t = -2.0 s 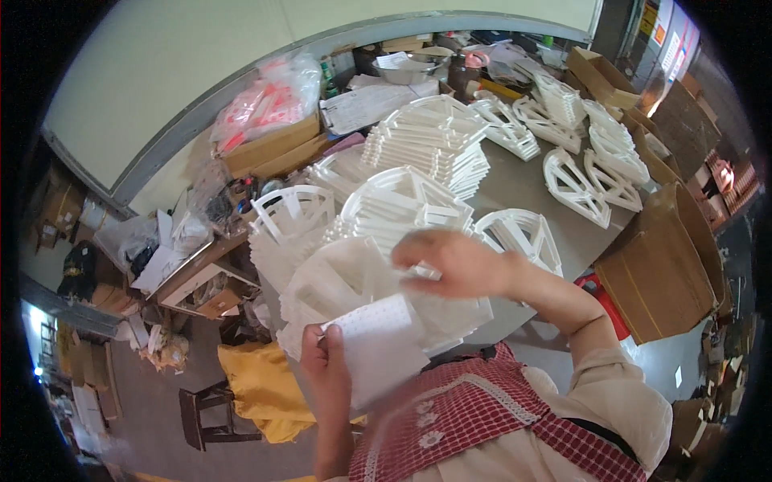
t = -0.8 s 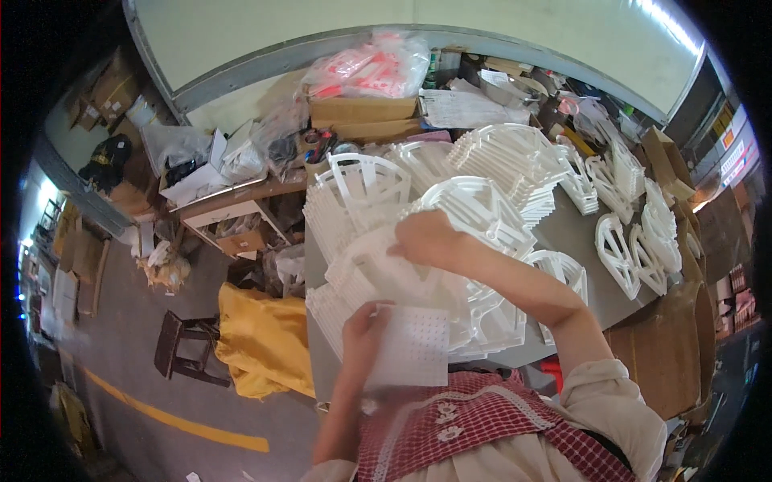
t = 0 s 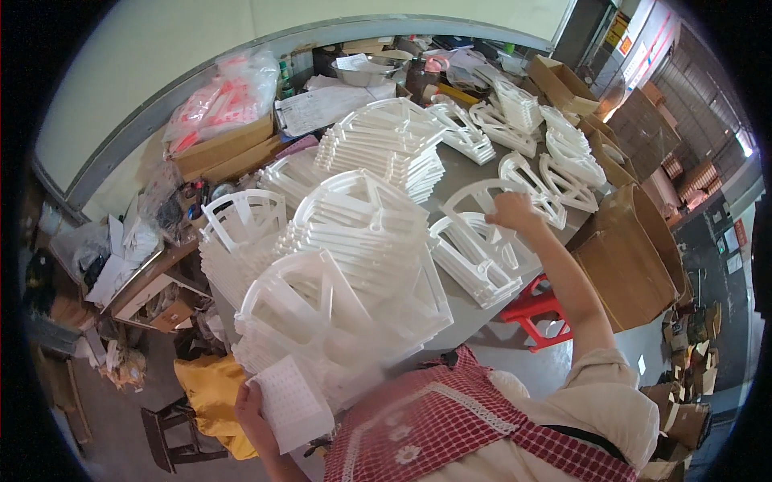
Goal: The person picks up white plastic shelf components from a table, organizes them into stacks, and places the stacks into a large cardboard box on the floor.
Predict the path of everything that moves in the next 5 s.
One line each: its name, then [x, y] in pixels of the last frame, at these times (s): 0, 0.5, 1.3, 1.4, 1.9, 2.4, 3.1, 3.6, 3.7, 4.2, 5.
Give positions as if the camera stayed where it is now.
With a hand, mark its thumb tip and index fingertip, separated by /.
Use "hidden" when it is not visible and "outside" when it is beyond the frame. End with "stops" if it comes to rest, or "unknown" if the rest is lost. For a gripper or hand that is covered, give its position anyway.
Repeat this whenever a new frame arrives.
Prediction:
white sticker sheet: [293, 404] [301, 400] [337, 382] [332, 385] [313, 366] [340, 358] [343, 366] [344, 366] [345, 367] [277, 401] [339, 377]
white fan-shaped plastic bracket: [489, 229] [475, 248] [475, 248] [475, 248] hidden hidden hidden hidden hidden hidden hidden
white fan-shaped plastic bracket: [304, 307] [304, 307] [291, 306] [285, 304] [486, 237] [472, 245] [472, 245] [472, 245] [472, 245] hidden hidden
white fan-shaped plastic bracket: hidden hidden hidden hidden [299, 305] [299, 305] [299, 305] [291, 308] [292, 308] [494, 219] [479, 240]
left hand: [253, 384]/[261, 379] [258, 387]/[264, 380] [298, 360]/[303, 349] [282, 366]/[291, 359] [264, 359]/[273, 353] [292, 350]/[296, 356] [297, 349]/[303, 348] [301, 349]/[302, 347] [296, 353]/[299, 350] [235, 392]/[248, 392] [291, 358]/[296, 350]
right hand: [485, 220]/[498, 211] [395, 238]/[391, 229] [296, 314]/[305, 295] [296, 307]/[311, 287] [484, 227]/[496, 220] [391, 260]/[395, 244] [299, 305]/[297, 303] [292, 313]/[305, 292] [293, 314]/[310, 292] [484, 212]/[500, 205] [308, 300]/[298, 297]

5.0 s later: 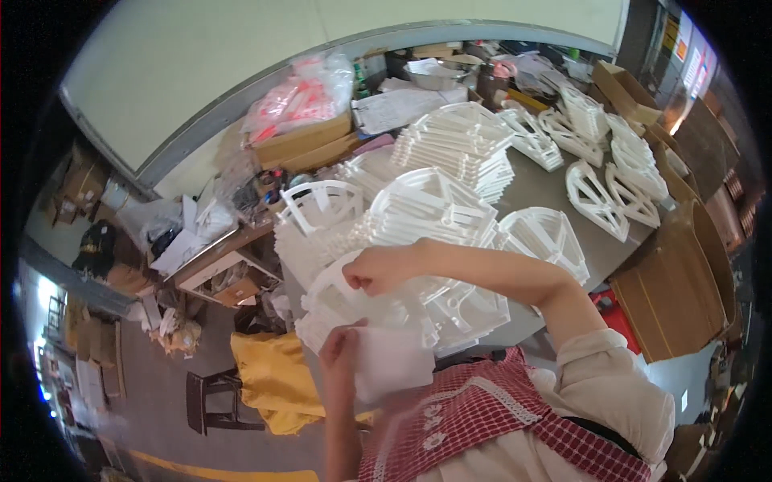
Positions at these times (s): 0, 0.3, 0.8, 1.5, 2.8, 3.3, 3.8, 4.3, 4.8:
white sticker sheet: [392, 361] [393, 359] [374, 367] [393, 351] [414, 361] [421, 350] [428, 349] [398, 380] [390, 378]
white fan-shaped plastic bracket: [352, 299] [350, 301] [379, 248] [537, 243] [518, 247] [518, 247] [518, 247] hidden hidden
white fan-shaped plastic bracket: hidden hidden hidden [355, 300] [355, 300] [355, 300] [351, 304] [494, 218] [544, 238]
left hand: [349, 338]/[355, 332] [353, 338]/[359, 333] [323, 350]/[329, 342] [345, 342]/[349, 338] [355, 343]/[360, 345] [369, 339]/[368, 339] [372, 340]/[372, 340] [345, 358]/[353, 358] [349, 357]/[356, 356]
right hand: [373, 287]/[364, 284] [350, 280]/[350, 275] [400, 260]/[392, 222] [527, 236]/[528, 219] [366, 339]/[358, 333] [360, 294]/[360, 289] [353, 306]/[371, 291] [489, 207]/[512, 207] [539, 236]/[553, 224]

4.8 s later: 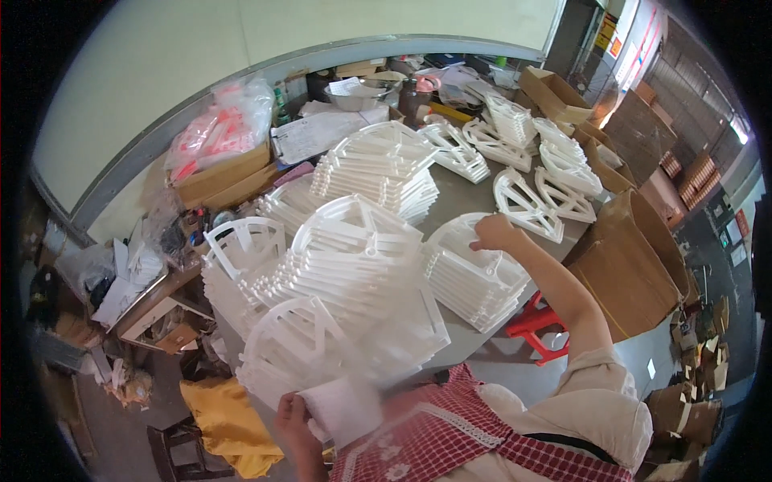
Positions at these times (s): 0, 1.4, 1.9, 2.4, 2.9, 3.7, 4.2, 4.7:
white sticker sheet: [343, 411] [328, 409] [309, 408] [309, 355] [324, 272] stops
white fan-shaped plastic bracket: [479, 253] [457, 268] hidden hidden hidden hidden hidden hidden
white fan-shaped plastic bracket: [296, 341] [275, 341] [489, 232] [474, 252] [473, 254] [474, 261] [525, 330] outside
stack of white plastic brackets: [473, 275] [473, 275] [473, 275] [473, 275] [473, 275] [466, 278] [514, 348] outside
left hand: [295, 398]/[303, 396] [274, 411]/[282, 412] [269, 409]/[278, 406] [281, 358]/[291, 355] [409, 304]/[392, 282] [475, 306]/[431, 313] [509, 377]/[478, 380] outside
right hand: [473, 251]/[487, 237] [290, 342]/[287, 315] [490, 228]/[484, 199] [472, 247]/[467, 231] [508, 244]/[510, 224] [509, 268]/[498, 276] [552, 352]/[533, 347] outside

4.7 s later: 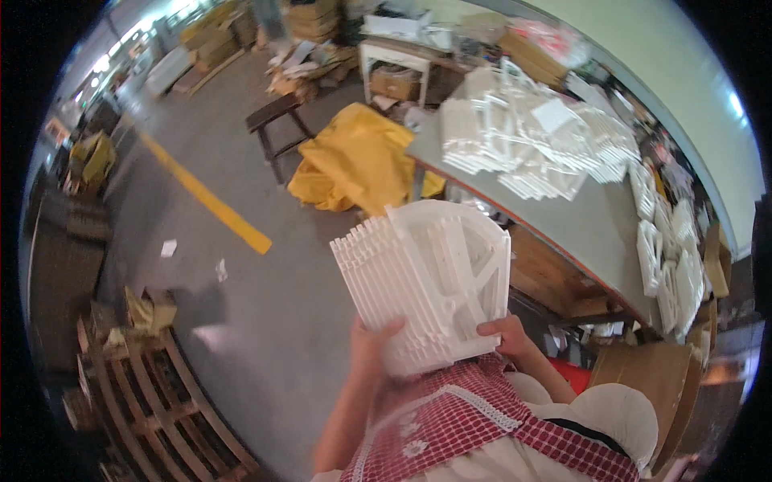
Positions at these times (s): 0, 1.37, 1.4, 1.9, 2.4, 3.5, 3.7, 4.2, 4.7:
white fan-shaped plastic bracket: [456, 271] [177, 132] [177, 127] [186, 85] [188, 65] [212, 36] [216, 29] [224, 25] [222, 27]
stack of white plastic brackets: [425, 286] [171, 146] [171, 141] [179, 95] [183, 74] [207, 42] [212, 34] [221, 30] [220, 31]
left hand: [404, 319]/[389, 302] [159, 166]/[165, 169] [159, 161]/[165, 164] [168, 104]/[172, 110] [172, 78]/[176, 81] [197, 42]/[199, 45] [203, 36]/[205, 40] [214, 34]/[212, 39] [215, 34]/[213, 40]
right hand: [482, 334]/[470, 308] [184, 129]/[185, 135] [184, 124]/[184, 130] [190, 81]/[193, 84] [193, 62]/[195, 68] [216, 39]/[219, 40] [215, 30]/[219, 32] [224, 24]/[226, 26] [223, 24]/[224, 27]

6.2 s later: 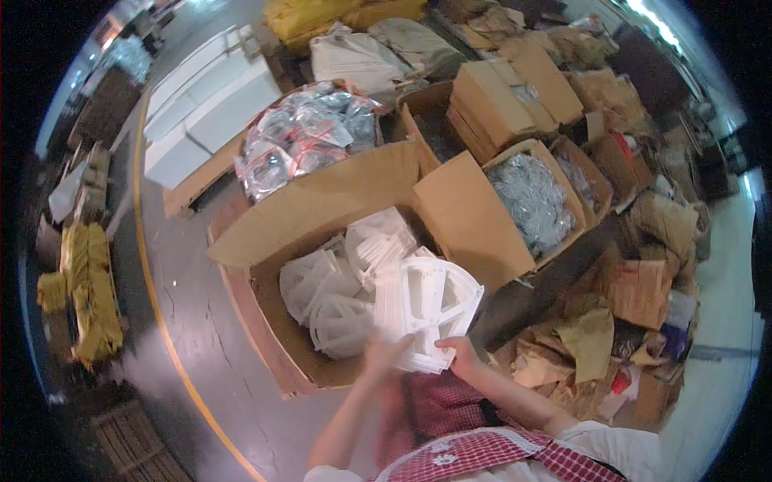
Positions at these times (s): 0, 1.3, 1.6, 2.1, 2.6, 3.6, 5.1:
white fan-shaped plastic bracket: [437, 308] [436, 306] [432, 302] [433, 296] [423, 301] [423, 301] [444, 289]
stack of white plastic brackets: [423, 311] [427, 292] [422, 291] [426, 285] [414, 293] [414, 293] [424, 290]
left hand: [411, 339]/[379, 328] [403, 306]/[392, 268] [404, 306]/[391, 268] [408, 301]/[390, 263] [350, 398]/[334, 389] [389, 456]/[385, 452] [436, 312]/[439, 311]
right hand: [440, 343]/[431, 330] [416, 328]/[415, 316] [430, 329]/[425, 322] [444, 317]/[435, 320] [441, 346]/[437, 341] [454, 394]/[450, 386] [408, 265]/[399, 259]

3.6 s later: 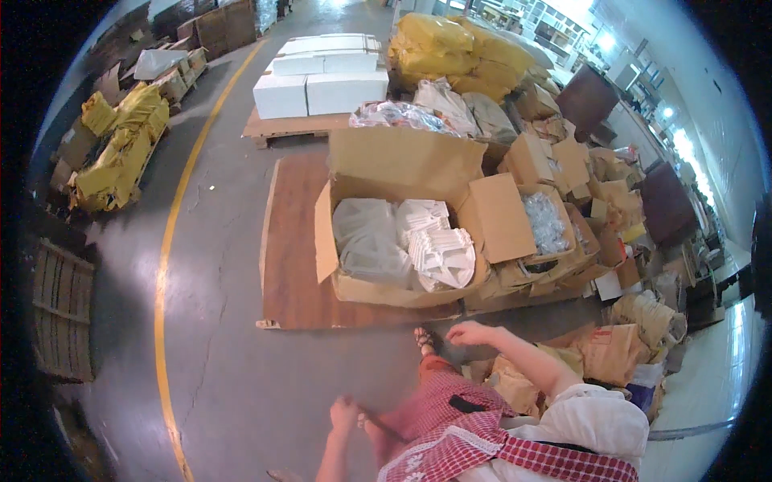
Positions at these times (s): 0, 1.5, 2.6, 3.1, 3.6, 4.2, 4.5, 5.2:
white fan-shaped plastic bracket: [448, 264] [464, 266] [461, 276] [454, 268] [447, 268] hidden hidden hidden
left hand: [357, 400]/[352, 397] [452, 282]/[451, 288] [456, 285]/[454, 286] [461, 288]/[447, 286] [406, 432]/[389, 432] outside outside outside
right hand: [453, 341]/[450, 337] [439, 247]/[433, 241] [437, 251]/[431, 246] [455, 288]/[444, 256] [451, 299]/[449, 284] [380, 407]/[374, 402] [290, 447]/[290, 444] outside

